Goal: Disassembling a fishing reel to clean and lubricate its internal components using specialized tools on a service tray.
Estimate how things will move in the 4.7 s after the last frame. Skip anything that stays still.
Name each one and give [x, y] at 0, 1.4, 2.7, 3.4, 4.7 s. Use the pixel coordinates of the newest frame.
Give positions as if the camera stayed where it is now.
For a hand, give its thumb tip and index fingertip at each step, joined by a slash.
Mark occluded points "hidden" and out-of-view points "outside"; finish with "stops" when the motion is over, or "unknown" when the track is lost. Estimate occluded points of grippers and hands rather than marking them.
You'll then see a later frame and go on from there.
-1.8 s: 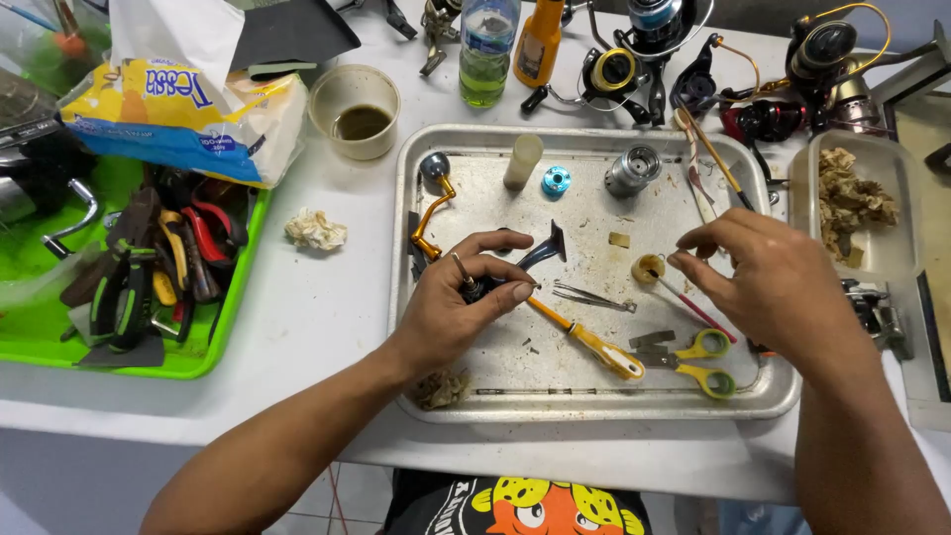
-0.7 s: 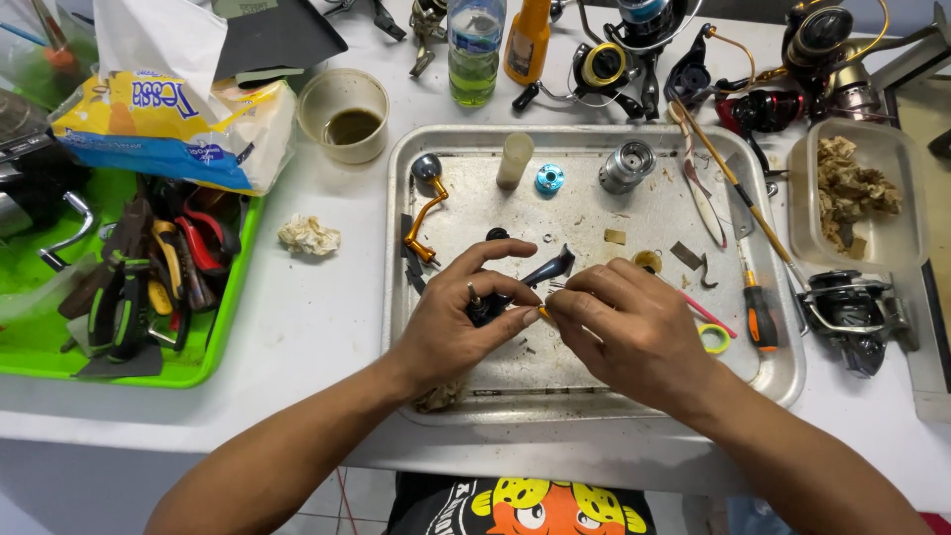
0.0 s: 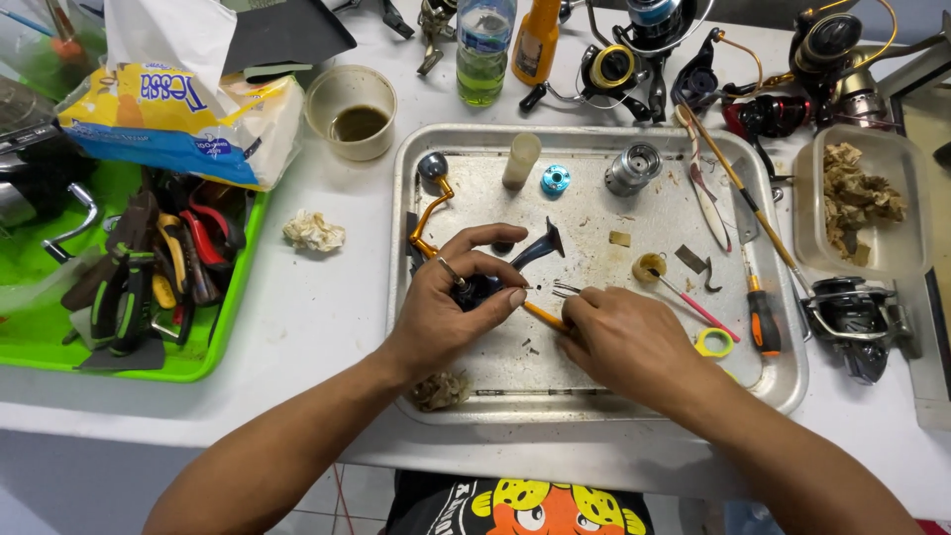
dark blue fishing reel body: [483, 285] [497, 296] [498, 300] [494, 301] [510, 324]
yellow screwdriver: [553, 321] [592, 301] [568, 317] [571, 327] [648, 279]
tiny screw: hidden hidden [535, 311] [532, 310] [601, 248]
left hand: [525, 294]/[523, 282] [538, 314]/[541, 301] [529, 310]/[533, 306] [527, 310]/[530, 302] [522, 335]/[527, 266]
right hand: [568, 337]/[570, 320] [556, 308]/[573, 271] [599, 327]/[561, 304] [586, 344]/[550, 301] [650, 303]/[617, 253]

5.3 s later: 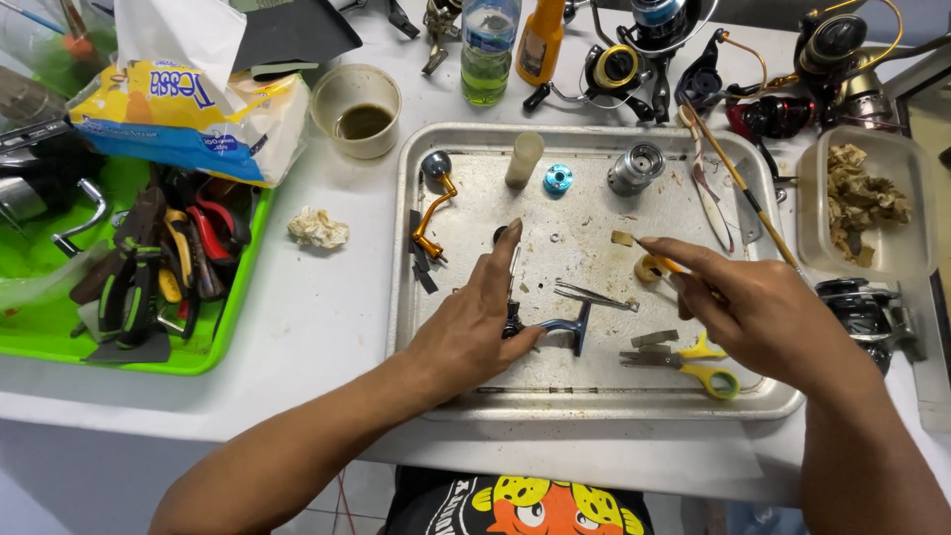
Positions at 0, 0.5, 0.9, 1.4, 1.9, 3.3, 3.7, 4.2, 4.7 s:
dark blue fishing reel body: [517, 324] [520, 326] [517, 326] [514, 328] [514, 328] [484, 278] [481, 279] [500, 268] [485, 256]
yellow screwdriver: [679, 272] [710, 269] [691, 270] [676, 268] [680, 269] [555, 320] [499, 289] [533, 269] [579, 307]
tiny screw: [633, 239] [669, 253] hidden hidden hidden [500, 294] [506, 288] [512, 282] [518, 276]
left hand: [542, 338]/[519, 225] [541, 342]/[527, 234] [537, 344]/[524, 236] [535, 344]/[521, 236] [535, 346]/[519, 234] [494, 257]/[479, 196] [481, 253]/[482, 206] [508, 294]/[503, 208] [510, 283]/[473, 189]
right hand: [689, 289]/[651, 240] [723, 287]/[689, 255] [689, 271]/[667, 257] [676, 269]/[655, 260] [684, 275]/[661, 260] [560, 324]/[508, 289] [512, 301]/[478, 253] [544, 283]/[514, 231] [583, 327]/[537, 283]

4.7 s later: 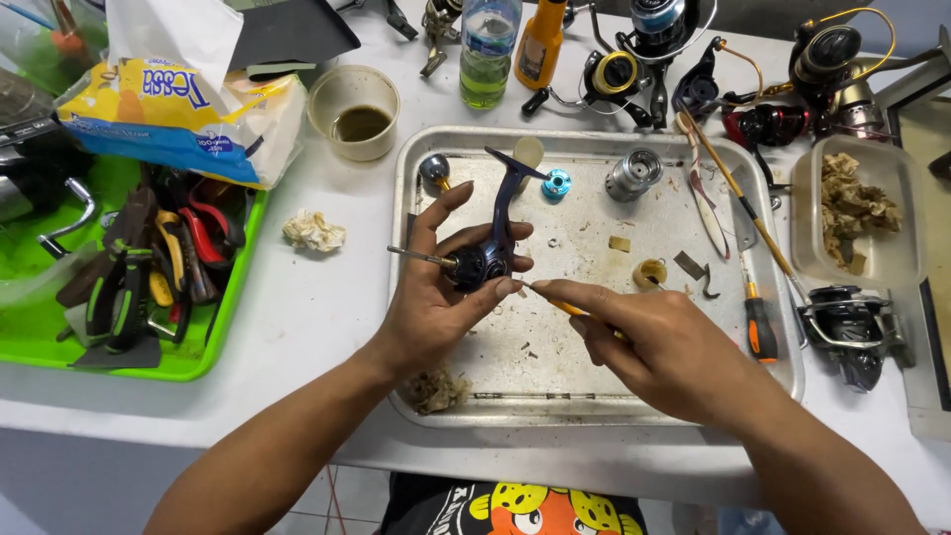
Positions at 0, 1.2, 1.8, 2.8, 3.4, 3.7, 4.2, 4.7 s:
dark blue fishing reel body: [486, 260] [503, 277] [505, 279] [507, 280] [510, 284] [510, 287] [514, 293] [518, 295]
yellow screwdriver: [580, 312] hidden [568, 315] [573, 321] [567, 318] [563, 317] [565, 321] [557, 317]
left hand: [511, 288]/[475, 192] [511, 307]/[501, 211] [513, 308]/[505, 214] [515, 311]/[506, 214] [516, 313]/[507, 218] [514, 319]/[508, 220] [520, 327]/[512, 230] [523, 330]/[515, 231]
right hand: [583, 333]/[538, 288] [562, 329]/[527, 287] [566, 334]/[529, 286] [557, 335]/[565, 315] [556, 332]/[563, 329] [557, 327]/[559, 325] [551, 331]/[579, 330] [552, 319]/[552, 333]

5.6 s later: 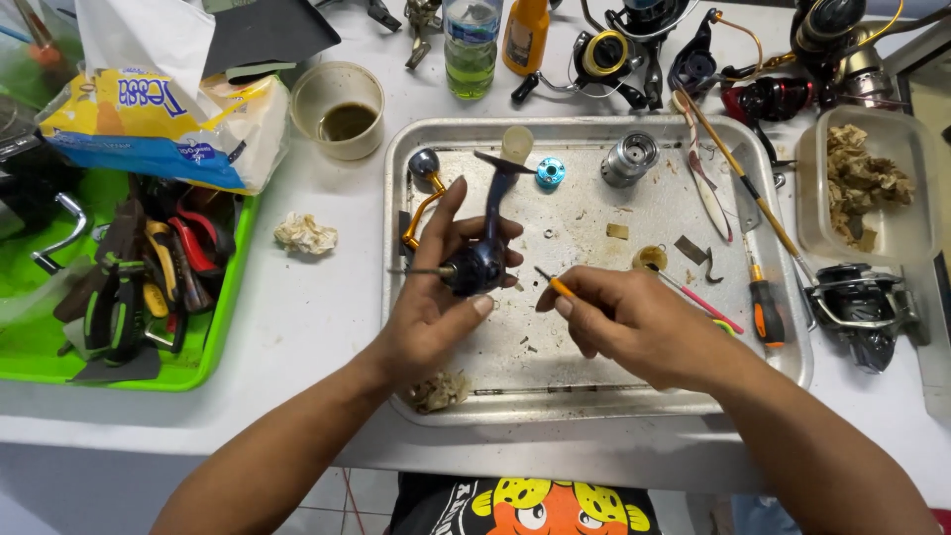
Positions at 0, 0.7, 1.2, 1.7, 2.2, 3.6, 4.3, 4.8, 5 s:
dark blue fishing reel body: [477, 265] [452, 260] [430, 250] [435, 252] [436, 255] [439, 268] [443, 272] stops
yellow screwdriver: [568, 293] [569, 307] [532, 307] [529, 305] [526, 315] [520, 328] stops
left hand: [489, 300]/[462, 184] [429, 254]/[455, 174] [436, 253]/[460, 204] [442, 257]/[464, 209] [464, 267]/[470, 223] [472, 284]/[464, 260] stops
right hand: [558, 303]/[541, 317] [572, 342]/[538, 262] [557, 324]/[538, 297] [554, 316]/[532, 297] [535, 331]/[522, 310] [527, 336]/[516, 336] [531, 321]/[510, 317] [516, 330]/[502, 320] [515, 332]/[500, 322]

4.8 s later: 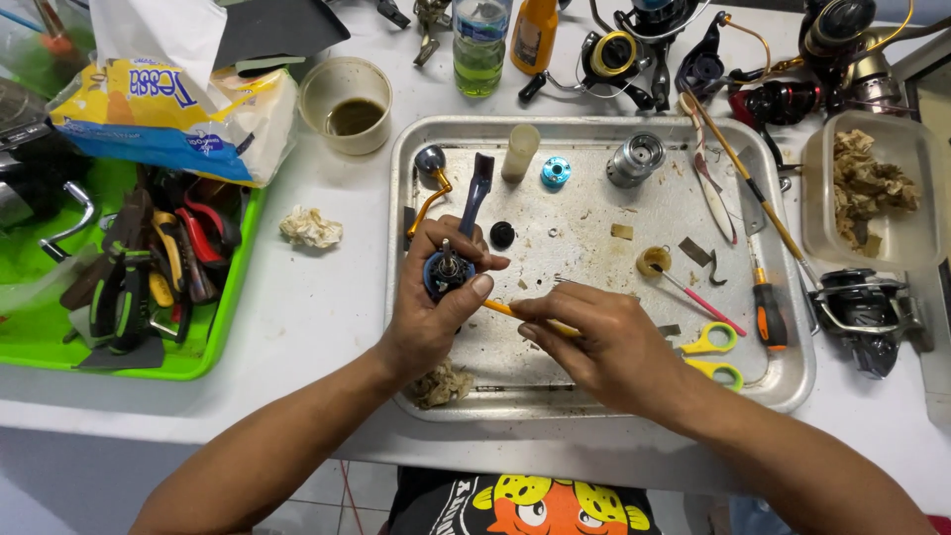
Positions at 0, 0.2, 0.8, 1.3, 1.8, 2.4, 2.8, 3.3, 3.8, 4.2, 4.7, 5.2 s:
dark blue fishing reel body: [450, 269] [451, 269] [449, 271] [431, 240] [444, 243] [447, 246] [445, 246] [457, 257] [495, 301] [491, 301] [485, 292] [493, 306]
yellow screwdriver: [535, 320] [534, 321] [527, 320] [539, 335] [543, 367] stops
small metal ring washer: hidden hidden hidden hidden hidden hidden hidden hidden [559, 308] [543, 306] [532, 298] [543, 313]
left hand: [486, 281]/[471, 259] [486, 281]/[472, 259] [484, 283]/[470, 261] [466, 248]/[448, 218] [481, 253]/[462, 218] [485, 258]/[470, 223] [482, 256]/[468, 221] [498, 272]/[483, 241] [541, 324]/[533, 301] [534, 316]/[532, 305] [527, 305]/[523, 299] [540, 323]/[537, 314]
right hand: [523, 326]/[509, 316] [521, 328]/[508, 318] [515, 327]/[502, 312] [556, 347]/[551, 334] [566, 349]/[562, 336] [694, 242]/[685, 234] [677, 250]/[670, 246] [680, 225]/[685, 223] [567, 312]/[567, 306] [554, 314]/[555, 310] [546, 298]/[536, 280] [552, 314]/[551, 315]

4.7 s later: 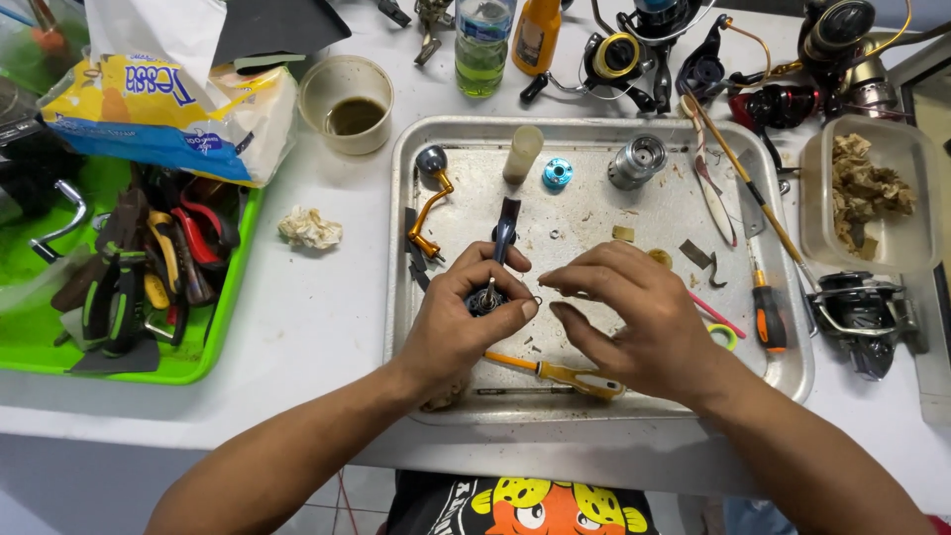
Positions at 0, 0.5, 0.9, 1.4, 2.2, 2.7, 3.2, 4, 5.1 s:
dark blue fishing reel body: [489, 294] [497, 308] [487, 296] [495, 299] [512, 308] [515, 308] [515, 309] [510, 308] [500, 307]
small metal ring washer: [536, 300] [548, 316] [538, 303] [536, 309] [576, 316] [543, 319] [533, 319] hidden hidden
left hand: [531, 307]/[527, 301] [545, 326]/[542, 316] [532, 312]/[529, 304] [533, 320]/[532, 310] [542, 331]/[546, 291] [548, 329]/[547, 284] [545, 330]/[546, 279] [499, 322]/[530, 286] [500, 336]/[510, 311]
right hand: [551, 301]/[542, 282] [557, 317]/[556, 317] [561, 302]/[549, 293] [551, 306]/[543, 311] [576, 319]/[575, 308] [544, 324]/[545, 313] [541, 326]/[536, 315] [540, 341]/[531, 333] [522, 354]/[517, 344]

